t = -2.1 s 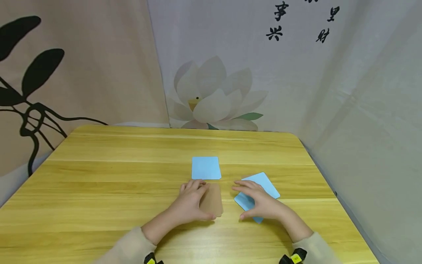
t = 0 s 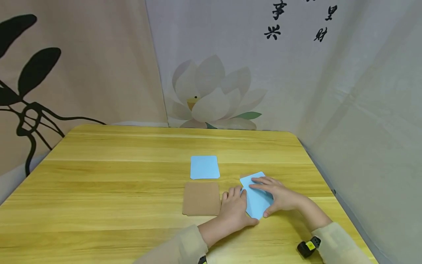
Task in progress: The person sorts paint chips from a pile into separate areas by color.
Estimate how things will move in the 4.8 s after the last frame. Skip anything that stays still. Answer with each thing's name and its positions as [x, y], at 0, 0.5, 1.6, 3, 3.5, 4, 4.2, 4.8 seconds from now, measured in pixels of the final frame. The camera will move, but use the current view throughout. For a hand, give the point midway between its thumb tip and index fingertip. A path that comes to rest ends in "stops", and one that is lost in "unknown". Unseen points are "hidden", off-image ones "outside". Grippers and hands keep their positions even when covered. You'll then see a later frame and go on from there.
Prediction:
light blue square paint chip: [256, 202] [257, 202] [257, 200] [218, 179] [209, 170] [204, 166] stops
left hand: [248, 204] [249, 204] [250, 203] [210, 180] [200, 171] [195, 167] stops
right hand: [252, 200] [252, 199] [252, 199] [217, 178] [207, 169] [202, 166] stops

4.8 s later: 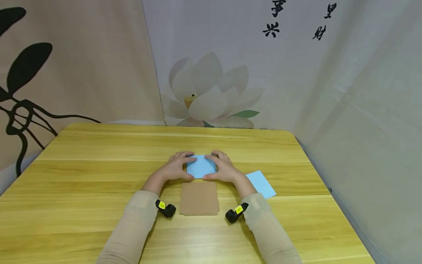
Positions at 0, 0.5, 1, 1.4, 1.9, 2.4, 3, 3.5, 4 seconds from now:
left hand: [192, 167] [192, 168] [198, 169] [209, 173] [224, 181] [239, 188] [247, 190] stops
right hand: [200, 166] [203, 168] [212, 175] [224, 179] [240, 185] [254, 188] stops

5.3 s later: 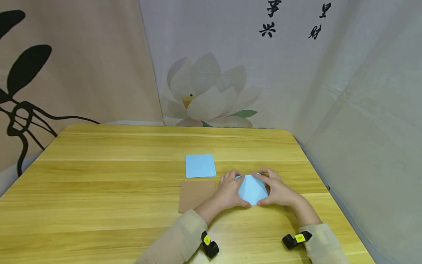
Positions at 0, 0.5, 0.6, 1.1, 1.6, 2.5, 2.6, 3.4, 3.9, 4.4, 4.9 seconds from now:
light blue square paint chip: [252, 189] [251, 192] [251, 192] [247, 194] [246, 193] [244, 190] [242, 190] [219, 178] [204, 170] [200, 166] [200, 166]
left hand: [244, 189] [243, 191] [243, 191] [240, 190] [239, 193] [235, 189] [233, 188] [210, 176] [196, 169] [192, 166] [192, 167]
right hand: [249, 188] [249, 190] [249, 190] [246, 191] [246, 190] [243, 189] [242, 188] [220, 176] [206, 168] [202, 165] [203, 165]

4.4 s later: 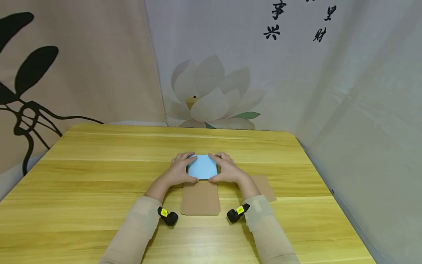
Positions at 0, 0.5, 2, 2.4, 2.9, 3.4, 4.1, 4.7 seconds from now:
left hand: [195, 167] [195, 168] [218, 175] [234, 186] [245, 191] [249, 191] [249, 192] [245, 191]
right hand: [205, 166] [206, 166] [234, 180] [245, 187] [256, 189] [257, 189] [256, 189] [251, 189]

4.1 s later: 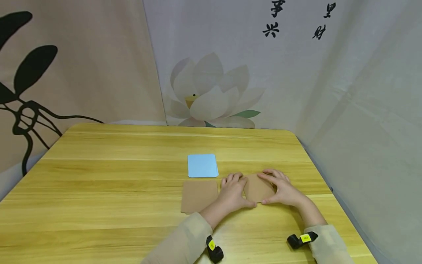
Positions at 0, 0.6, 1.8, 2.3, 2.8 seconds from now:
brown square paint chip: [258, 188] [254, 188] [215, 194] [203, 196] [201, 197]
left hand: [248, 190] [245, 190] [206, 194] [193, 197] [191, 198]
right hand: [255, 188] [250, 187] [215, 193] [205, 197] [203, 197]

